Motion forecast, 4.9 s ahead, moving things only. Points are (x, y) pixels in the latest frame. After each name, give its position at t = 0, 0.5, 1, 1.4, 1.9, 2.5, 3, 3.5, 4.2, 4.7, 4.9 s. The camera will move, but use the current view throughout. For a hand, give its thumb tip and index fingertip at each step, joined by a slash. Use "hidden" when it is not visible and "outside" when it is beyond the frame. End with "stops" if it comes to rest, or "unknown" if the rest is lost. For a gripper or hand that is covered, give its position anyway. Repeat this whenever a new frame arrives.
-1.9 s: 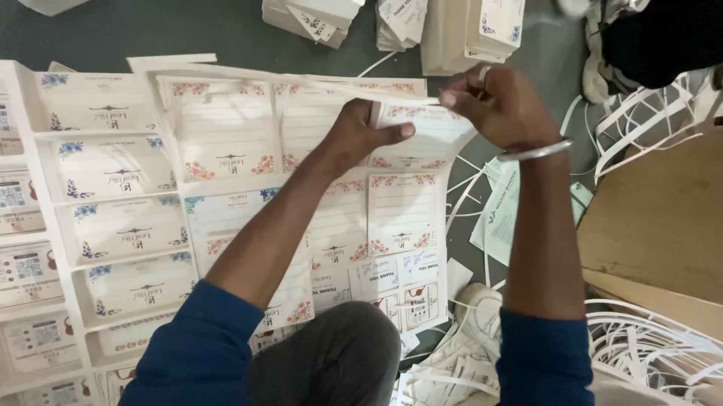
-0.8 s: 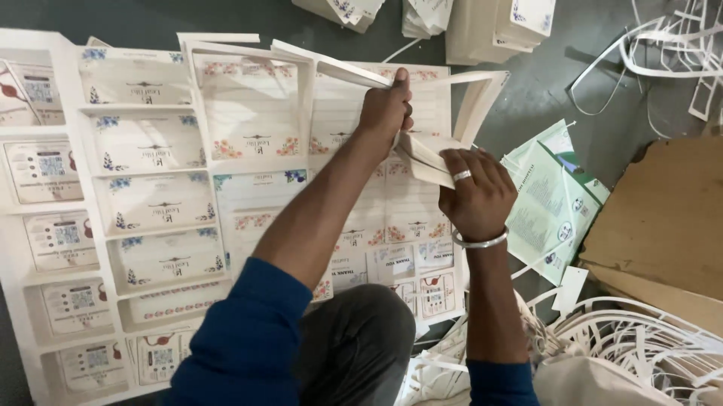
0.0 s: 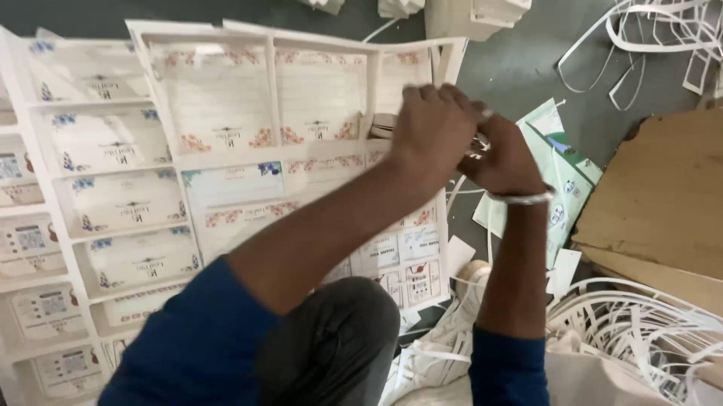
stack of orange floral cards: (412, 129) (398, 99) outside (406, 171) (419, 178) (282, 237) (282, 235) (339, 263) (337, 230) (342, 199) (468, 180)
stack of orange floral cards: (239, 231) (239, 231) (239, 231) (239, 231) (239, 231) (239, 231) (274, 243) (319, 232) (334, 207) (340, 182) (451, 167)
left hand: (450, 124)/(450, 105) (380, 113)/(371, 79) outside (377, 190)/(366, 146) (380, 197)/(371, 137) (261, 226)/(212, 144) (245, 241)/(220, 221) (302, 279)/(257, 202) (321, 239)/(282, 176) (324, 238)/(303, 182) (291, 201)/(300, 173)
right hand: (445, 158)/(450, 102) (439, 142)/(433, 137) (438, 135)/(432, 129) (402, 198)/(426, 164) (410, 219)/(424, 195) (286, 253)/(311, 229) (286, 246)/(301, 221) (328, 251)/(335, 213) (358, 214)/(352, 172) (359, 240)/(364, 210) (465, 221)/(460, 207)

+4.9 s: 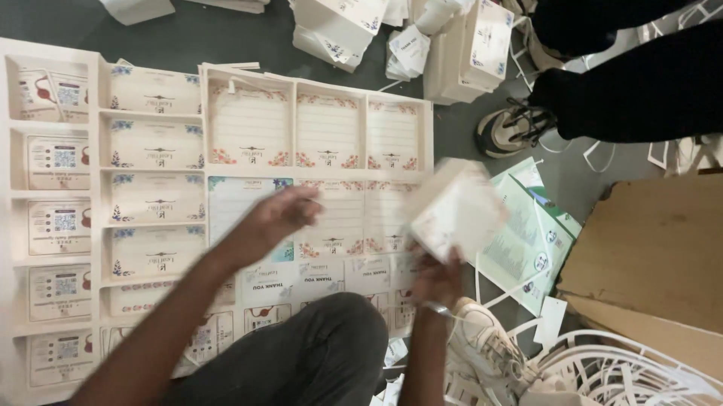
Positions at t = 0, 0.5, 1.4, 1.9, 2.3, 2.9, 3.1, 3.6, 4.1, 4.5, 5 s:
stack of die-cut card sheets: (207, 200) (207, 200) (207, 200) (207, 200) (213, 193) (221, 191) (211, 196) (229, 211) (219, 212) (223, 195) (223, 195)
stack of orange floral cards: (458, 217) (565, 277) (557, 269) stops
stack of orange floral cards: (443, 201) (548, 268) (537, 268) stops
stack of blue floral cards: (246, 212) (246, 212) (246, 212) (246, 212) (246, 212) (246, 212) (246, 212) (253, 227) (329, 207) (348, 227) (362, 197)
left hand: (311, 212)/(318, 195) (203, 209)/(213, 201) (207, 202)/(193, 183) (218, 194)/(223, 182) (238, 189)/(234, 186) (239, 187)/(242, 184) (219, 160)/(239, 174) (228, 161)/(243, 185) (232, 185)/(217, 200) (229, 227)/(225, 211) (261, 233)/(258, 231)
right hand: (456, 251)/(451, 239) (559, 268)/(553, 257) (303, 192)/(299, 168) (253, 188)/(255, 159) (245, 175)/(256, 162) (246, 156)/(260, 165) (236, 167)/(247, 162) (246, 236)/(258, 198) (323, 212)/(363, 192) (346, 221)/(378, 194) (376, 196)/(392, 185)

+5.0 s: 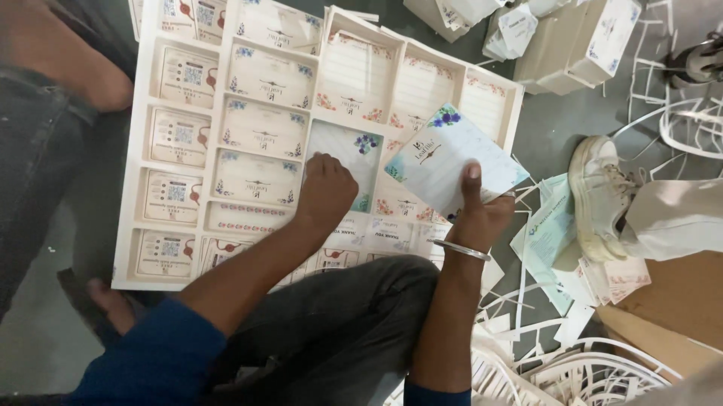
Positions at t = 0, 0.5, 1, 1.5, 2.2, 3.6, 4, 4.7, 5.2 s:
stack of blue floral cards: (455, 165) (444, 175) (410, 184) (402, 180) (417, 188) outside outside outside outside
left hand: (333, 184)/(330, 182) (338, 184)/(329, 168) (340, 177)/(338, 175) (396, 218)/(400, 211) (412, 207)/(403, 185) outside outside outside outside
right hand: (475, 166)/(483, 159) (463, 166)/(474, 167) (431, 172)/(441, 174) (471, 161)/(439, 179) (429, 209)/(445, 190) (336, 154)/(332, 142) (368, 146)/(366, 139) (381, 158)/(378, 149) (356, 155)/(357, 145)

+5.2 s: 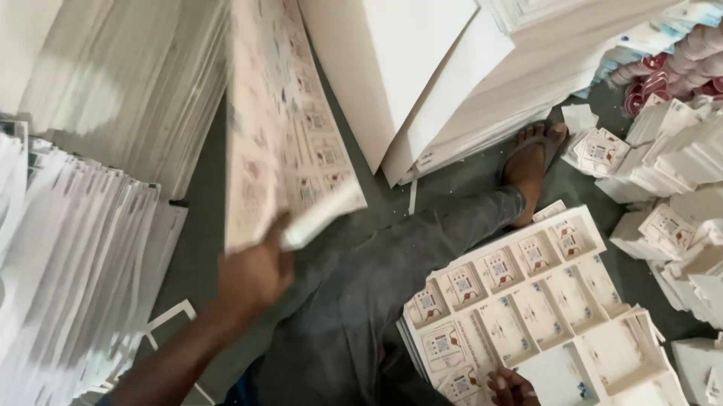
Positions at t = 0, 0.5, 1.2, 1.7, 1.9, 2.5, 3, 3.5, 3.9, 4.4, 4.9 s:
stack of die-cut card sheets: (526, 361) (526, 361) (526, 361) (526, 361) (526, 361) (526, 361) (526, 361) (526, 361) (512, 329) (502, 329) (484, 325)
stack of blue floral cards: (322, 217) (341, 93) (264, 178) hidden hidden hidden hidden hidden hidden hidden hidden
large printed card sheet: (277, 118) (306, 25) hidden hidden hidden hidden hidden hidden hidden hidden hidden
left hand: (286, 250)/(285, 208) (310, 109)/(315, 79) (274, 207)/(278, 211) (456, 310)/(460, 302) (519, 393)/(524, 378) (508, 404)/(525, 376) (516, 405)/(520, 378) outside/(524, 383) outside (546, 388)/outside (542, 394)/(524, 401)
right hand: (499, 377)/(501, 369) (492, 373)/(494, 368) outside/(472, 399) outside outside outside/(565, 405) outside/(567, 402) outside (568, 405)/outside outside outside

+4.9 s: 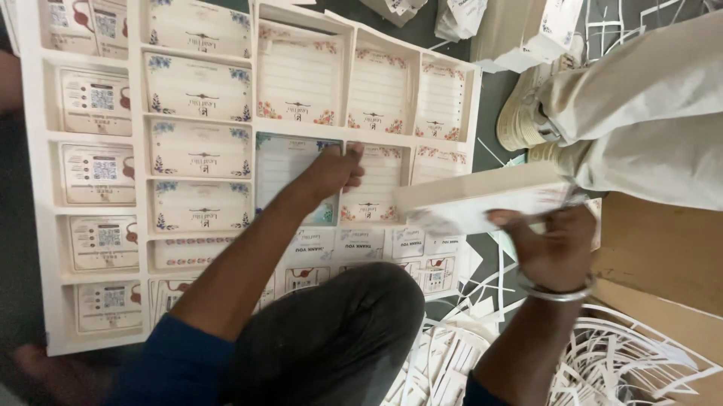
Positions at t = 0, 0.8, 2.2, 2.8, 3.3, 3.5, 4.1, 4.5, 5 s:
stack of die-cut card sheets: (254, 156) (260, 148) (260, 148) (265, 140) (259, 145) (252, 146) (256, 169) stops
stack of orange floral cards: (483, 200) (267, 194) (303, 200) (303, 200) (303, 200) (303, 200) (303, 200) (307, 196) (429, 228)
stack of orange floral cards: (438, 165) (438, 165) (438, 165) (482, 174) (480, 181) (507, 198) (313, 231) (302, 210) (484, 298)
left hand: (360, 138)/(360, 156) (246, 204)/(242, 204) (426, 182)/(404, 153) (450, 170)/(442, 164) (422, 139)/(439, 146) (420, 141)/(425, 157) (260, 174)/(258, 166) (290, 203)/(259, 172) (405, 254)/(393, 207)
right hand: (491, 217)/(509, 194) (455, 176)/(457, 167) (438, 139)/(440, 135) (451, 140)/(449, 141) (449, 187)/(463, 154) (481, 206)/(504, 182) (307, 206)/(321, 153) (324, 188)/(337, 185) (415, 256)/(453, 218)

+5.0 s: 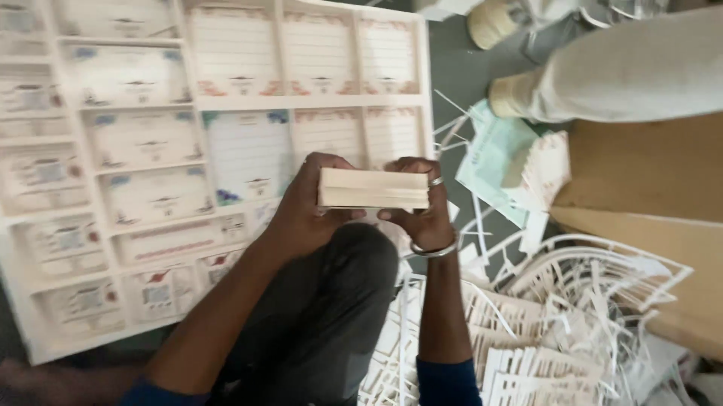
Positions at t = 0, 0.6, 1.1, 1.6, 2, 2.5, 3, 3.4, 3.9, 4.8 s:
stack of die-cut card sheets: (206, 135) (206, 135) (206, 135) (206, 135) (206, 135) (218, 148) (205, 130) (201, 140) (182, 167) (183, 134)
stack of orange floral cards: (374, 180) (392, 169) (560, 156) (568, 150) (537, 175) stops
stack of orange floral cards: (374, 198) (394, 192) (580, 169) (585, 160) (552, 174) stops
left hand: (362, 213)/(342, 170) (385, 199)/(360, 159) (507, 140)/(518, 155) (392, 94)/(382, 106) (81, 271)/(30, 257) (85, 255)/(71, 270) (52, 237)/(33, 250) (25, 264)/outside (107, 288)/(73, 275) (66, 260)/(45, 258)
right hand: (377, 216)/(404, 173) (386, 217)/(394, 193) (573, 170)/(547, 168) (617, 210)/(594, 205) (439, 224)/(456, 198) (421, 207)/(424, 207) (419, 215)/(422, 212) (431, 224)/(432, 221) (206, 206)/(208, 183) (151, 39)/(158, 18)

